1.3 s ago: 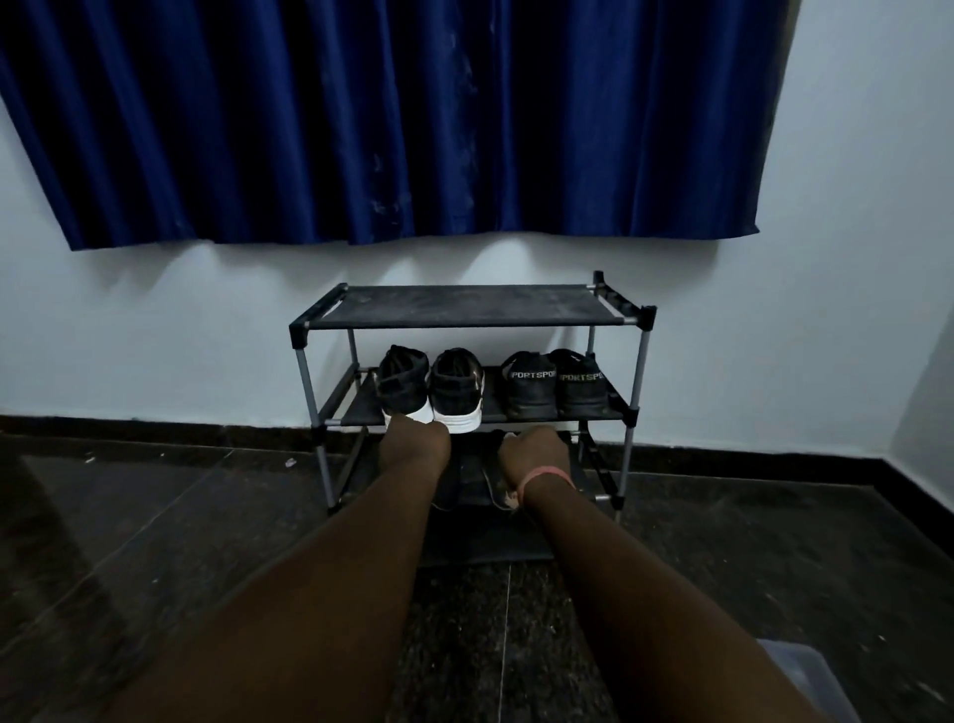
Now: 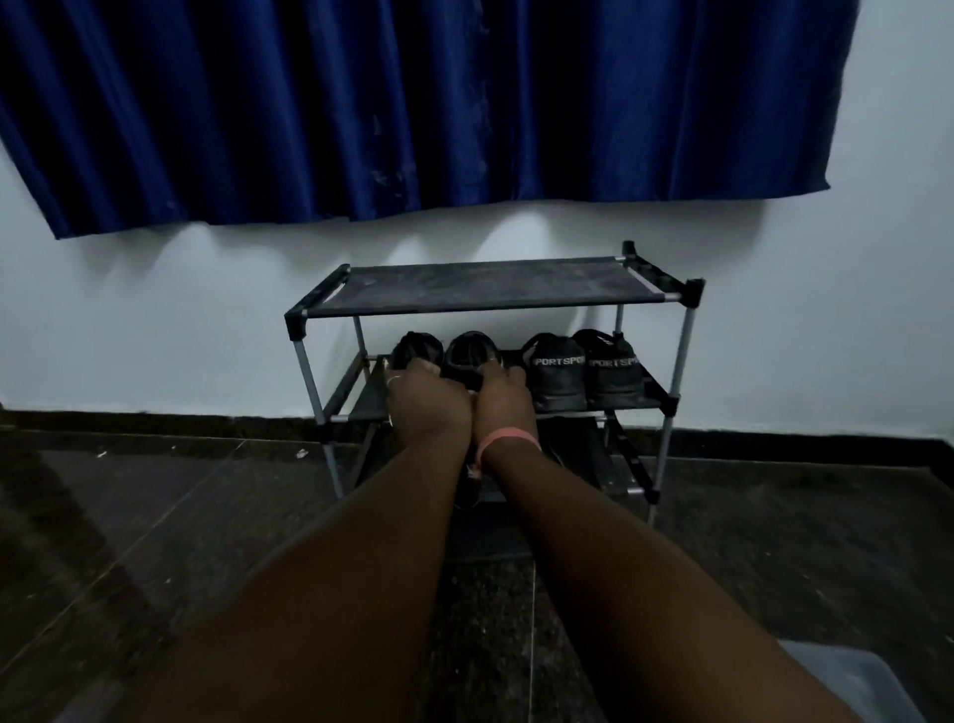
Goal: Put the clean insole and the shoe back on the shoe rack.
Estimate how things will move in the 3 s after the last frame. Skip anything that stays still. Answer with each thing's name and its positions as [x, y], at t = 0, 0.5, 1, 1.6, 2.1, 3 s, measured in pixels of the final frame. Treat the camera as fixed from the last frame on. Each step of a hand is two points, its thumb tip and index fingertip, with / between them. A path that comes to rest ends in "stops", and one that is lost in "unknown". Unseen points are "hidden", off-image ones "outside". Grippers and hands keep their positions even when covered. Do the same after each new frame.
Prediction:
small bottle with blue cap: hidden [642, 647] [642, 647] [647, 640] [754, 633] [757, 674]
small bottle with blue cap: hidden hidden [684, 583] [745, 620] [802, 654] [785, 673]
left hand: [441, 383]/[438, 372] [590, 567]/[599, 564] [640, 640]/[632, 625] [654, 636]/[653, 652] [760, 638]/[757, 632] [756, 679]/[726, 689]
right hand: [481, 392]/[486, 374] [663, 592]/[657, 595] [694, 611]/[687, 596] [670, 607]/[669, 606] [792, 656]/[804, 650] outside

